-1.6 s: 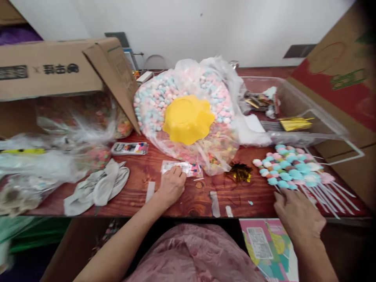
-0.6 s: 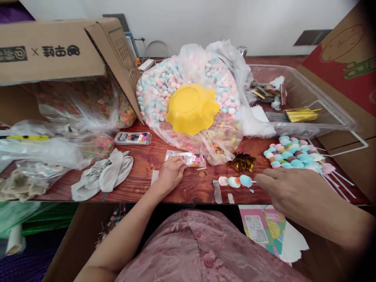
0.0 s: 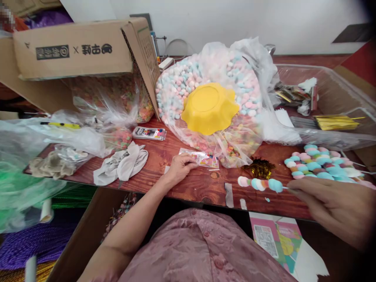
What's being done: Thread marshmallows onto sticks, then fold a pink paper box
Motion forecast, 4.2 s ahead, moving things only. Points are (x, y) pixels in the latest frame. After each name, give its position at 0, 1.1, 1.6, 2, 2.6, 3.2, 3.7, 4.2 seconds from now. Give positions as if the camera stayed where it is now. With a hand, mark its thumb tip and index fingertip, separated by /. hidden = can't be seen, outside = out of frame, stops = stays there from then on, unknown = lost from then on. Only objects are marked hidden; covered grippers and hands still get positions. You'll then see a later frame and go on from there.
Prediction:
pastel marshmallow skewer: (261, 184) (244, 174) (296, 185) (269, 188) (245, 197) (224, 195) (217, 192) (211, 179)
clear printed candy wrapper: (200, 159) (218, 179) (235, 182) (225, 179) (225, 195) (220, 196) (216, 191) (210, 179)
left hand: (197, 165)/(197, 166) (213, 179)/(217, 181) (229, 180)/(231, 185) (225, 180)/(225, 180) (227, 189)/(227, 190) (238, 218)/(228, 207) (239, 209)/(229, 198) (224, 184)/(224, 184)
right hand: (297, 192)/(285, 189) (280, 184)/(270, 185) (345, 212)/(336, 206) (315, 207)/(306, 204) (285, 204)/(270, 201) (252, 189)/(251, 198) (228, 192)/(224, 192) (241, 174)/(236, 181)

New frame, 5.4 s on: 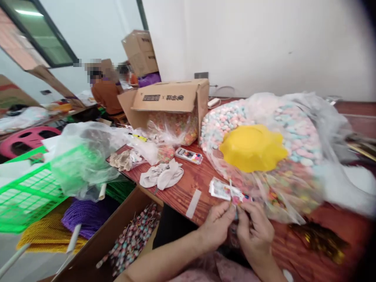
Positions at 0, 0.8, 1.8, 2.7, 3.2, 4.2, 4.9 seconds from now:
pastel marshmallow skewer: (234, 216) (219, 221) hidden (253, 241) (268, 246) (265, 242) (237, 269)
clear printed candy wrapper: (234, 219) (216, 226) hidden (255, 241) (270, 246) (267, 242) (235, 267)
gold twist tie: hidden hidden hidden hidden (277, 249) (259, 231) outside
right hand: (242, 212)/(237, 211) (244, 213)/(239, 207) (247, 253)/(245, 262) outside (297, 265)/(284, 254) (267, 253)/(265, 257) outside

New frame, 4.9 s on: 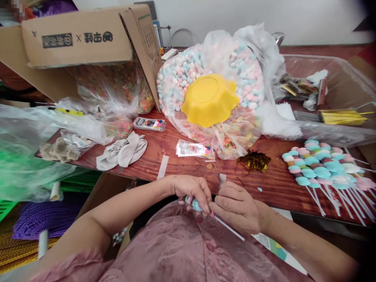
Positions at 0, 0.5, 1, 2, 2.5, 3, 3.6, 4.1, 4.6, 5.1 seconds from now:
pastel marshmallow skewer: (195, 204) (200, 183) (218, 156) (211, 196) (182, 189) hidden hidden hidden hidden hidden
clear printed candy wrapper: (193, 204) (199, 181) (219, 153) (212, 200) hidden hidden hidden hidden hidden hidden
gold twist tie: (211, 211) (208, 195) (212, 182) (207, 171) (185, 194) hidden hidden hidden hidden hidden
left hand: (209, 215)/(210, 215) (202, 189)/(197, 181) (212, 164)/(219, 166) (217, 188)/(213, 182) (176, 190)/(179, 192) (148, 187)/(151, 183) (182, 171)/(184, 171) (186, 171)/(188, 171) (197, 156)/(198, 156) (199, 152)/(197, 155)
right hand: (219, 214)/(212, 215) (214, 195)/(215, 199) (212, 178)/(216, 185) (211, 175)/(208, 173) (181, 192)/(185, 197) (255, 182)/(254, 183) (302, 197)/(297, 197) unknown

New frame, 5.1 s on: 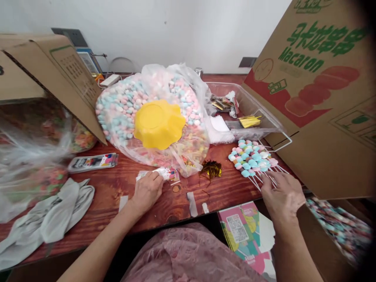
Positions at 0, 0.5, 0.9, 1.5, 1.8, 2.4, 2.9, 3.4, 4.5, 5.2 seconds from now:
pastel marshmallow skewer: hidden (249, 161) (233, 170) (182, 183) (182, 191) (174, 201) (175, 206) (176, 208) (157, 201) (155, 198)
clear printed candy wrapper: (159, 175) (159, 176) (158, 177) (156, 181) (165, 192) (155, 204) (167, 208) (167, 211) (130, 193) (134, 189)
left hand: (162, 179)/(161, 183) (158, 178)/(158, 182) (156, 185)/(158, 185) (159, 186)/(156, 190) (163, 192)/(161, 196) (171, 204)/(169, 200) (174, 213)/(173, 206) (176, 213)/(185, 196) (135, 181)/(142, 195) (136, 179)/(146, 191)
right hand: (264, 174)/(266, 173) (266, 163)/(265, 165) (253, 183)/(251, 179) (209, 192)/(205, 190) (207, 195)/(202, 195) (205, 205)/(196, 205) (208, 205)/(198, 207) (200, 209)/(196, 213) (180, 211)/(181, 219) (175, 210)/(176, 217)

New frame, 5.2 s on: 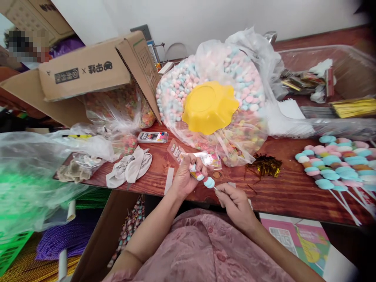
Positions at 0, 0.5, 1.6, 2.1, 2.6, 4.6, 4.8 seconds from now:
pastel marshmallow skewer: (199, 175) (193, 172) (192, 174) (188, 173) (183, 161) (226, 189) (217, 183)
clear printed candy wrapper: (185, 161) (178, 159) (187, 170) (184, 170) (182, 160) (228, 189) (217, 183)
left hand: (187, 153)/(193, 166) (177, 156)/(189, 160) (193, 162)/(190, 171) (192, 161)/(187, 170) (200, 164)/(204, 179) (210, 195)/(213, 198) (214, 189)/(212, 195)
right hand: (216, 192)/(215, 199) (211, 191)/(209, 197) (213, 188)/(211, 192) (209, 190)/(208, 198) (205, 185)/(206, 194) unknown

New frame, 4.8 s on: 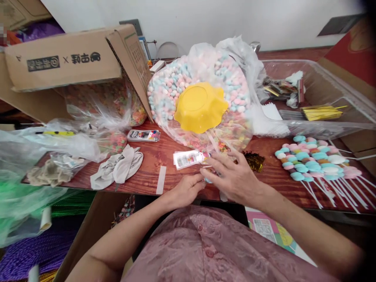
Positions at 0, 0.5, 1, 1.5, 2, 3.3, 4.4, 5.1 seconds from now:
pastel marshmallow skewer: (209, 179) (210, 196) (183, 163) (205, 156) (203, 157) (212, 160) (242, 205) (244, 244)
clear printed candy wrapper: (209, 179) (210, 196) (186, 161) (205, 154) (203, 154) (214, 159) (245, 206) (248, 247)
gold twist tie: hidden hidden (203, 163) (203, 176) (206, 183) (205, 176) (214, 192) (213, 214)
left hand: (206, 184)/(204, 190) (195, 202)/(200, 202) (174, 178)/(174, 187) (198, 174)/(199, 184) (202, 174)/(201, 180) (204, 173)/(201, 184) (220, 201)/(213, 208) (215, 228)/(207, 225)
right hand: (210, 184)/(204, 181) (209, 197)/(208, 197) (209, 167)/(204, 168) (205, 175)/(203, 179) (212, 184)/(210, 189) (210, 183)/(211, 177) unknown

